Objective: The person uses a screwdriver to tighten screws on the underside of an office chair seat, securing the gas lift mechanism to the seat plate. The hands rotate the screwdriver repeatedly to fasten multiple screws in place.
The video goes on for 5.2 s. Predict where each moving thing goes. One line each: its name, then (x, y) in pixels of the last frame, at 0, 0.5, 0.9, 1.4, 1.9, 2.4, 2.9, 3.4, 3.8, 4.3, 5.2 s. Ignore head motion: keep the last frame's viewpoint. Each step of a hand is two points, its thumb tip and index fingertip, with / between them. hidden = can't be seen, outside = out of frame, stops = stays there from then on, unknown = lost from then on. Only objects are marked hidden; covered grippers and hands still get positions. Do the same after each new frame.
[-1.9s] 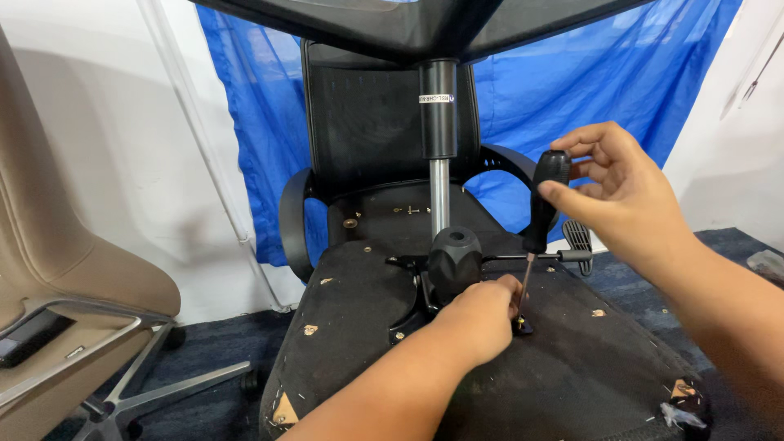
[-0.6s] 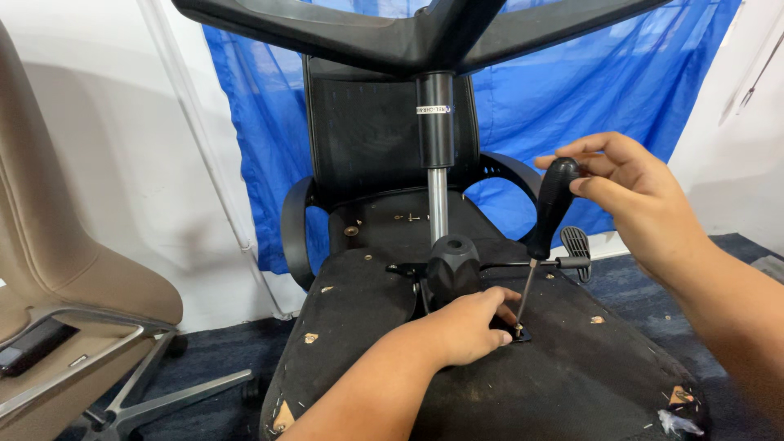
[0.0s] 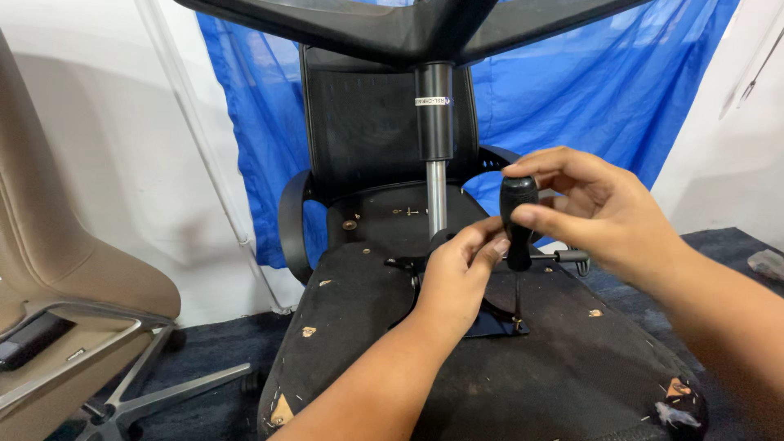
black-handled screwdriver: (518, 240) (515, 235) (514, 238) (523, 241) (556, 225) (556, 218) (546, 217) (542, 219) (541, 219) (548, 221) (551, 224)
left hand: (505, 241)/(513, 220) (505, 240)/(510, 226) (523, 258)/(501, 241) (532, 283)/(516, 257) (523, 341)/(531, 321) (529, 325)/(522, 315) (527, 322)/(514, 314) (525, 322)/(519, 311) (525, 324)/(519, 317) stops
right hand: (524, 216)/(509, 179) (526, 203)/(512, 151) (514, 221)/(507, 166) (524, 217)/(514, 177) (573, 186)/(570, 158) (574, 180)/(578, 147) (562, 183)/(568, 146) (549, 186)/(554, 149) (556, 182)/(552, 149) (564, 175)/(565, 148) (559, 179)/(566, 153)

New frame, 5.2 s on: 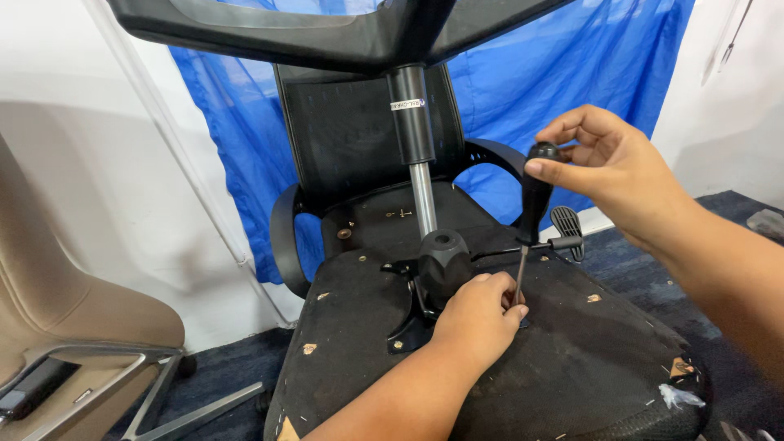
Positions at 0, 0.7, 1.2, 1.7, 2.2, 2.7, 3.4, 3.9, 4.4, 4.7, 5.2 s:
right hand: (536, 165)/(540, 139) (542, 165)/(519, 146) (539, 166)/(517, 148) (527, 173)/(524, 148) (526, 174)/(537, 145) (533, 168)/(522, 144) (539, 160)/(535, 151) (548, 157)/(536, 154) (542, 166)/(533, 152) (547, 157)/(529, 150) (540, 162)/(521, 146)

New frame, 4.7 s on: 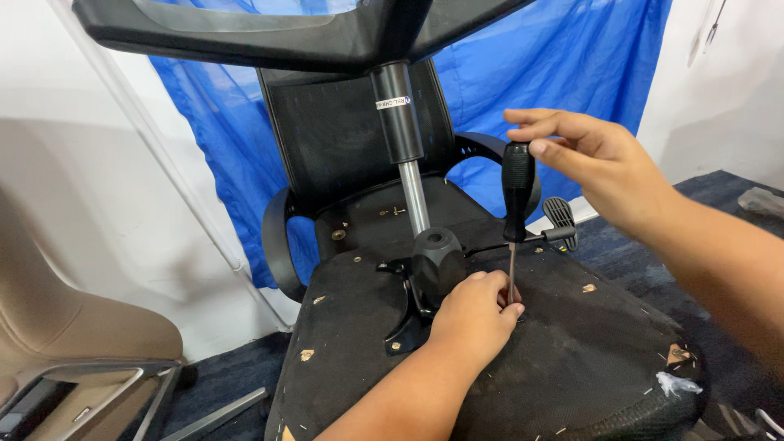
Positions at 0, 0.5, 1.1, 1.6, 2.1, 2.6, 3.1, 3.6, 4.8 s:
right hand: (534, 149)/(516, 142) (528, 154)/(508, 139) (537, 156)/(518, 143) (528, 157)/(505, 143) (533, 160)/(515, 146) (527, 156)/(522, 143) (519, 159)/(527, 144) (538, 149)/(519, 133) (537, 149)/(515, 136)

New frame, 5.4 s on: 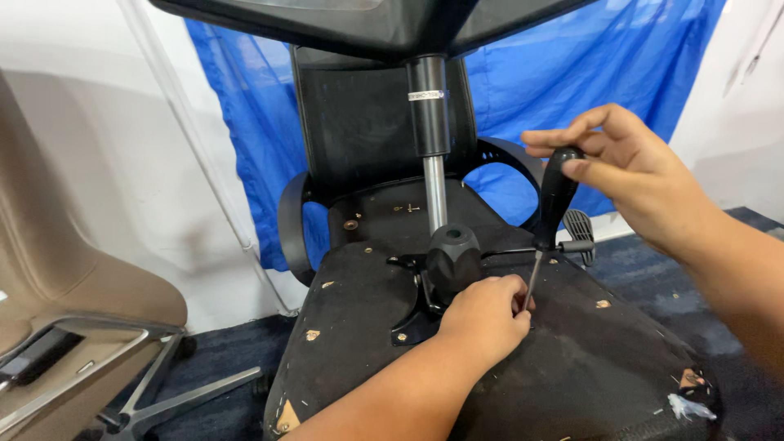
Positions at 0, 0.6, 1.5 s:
right hand: (569, 163)/(563, 142) (553, 173)/(549, 147) (560, 153)/(557, 141)

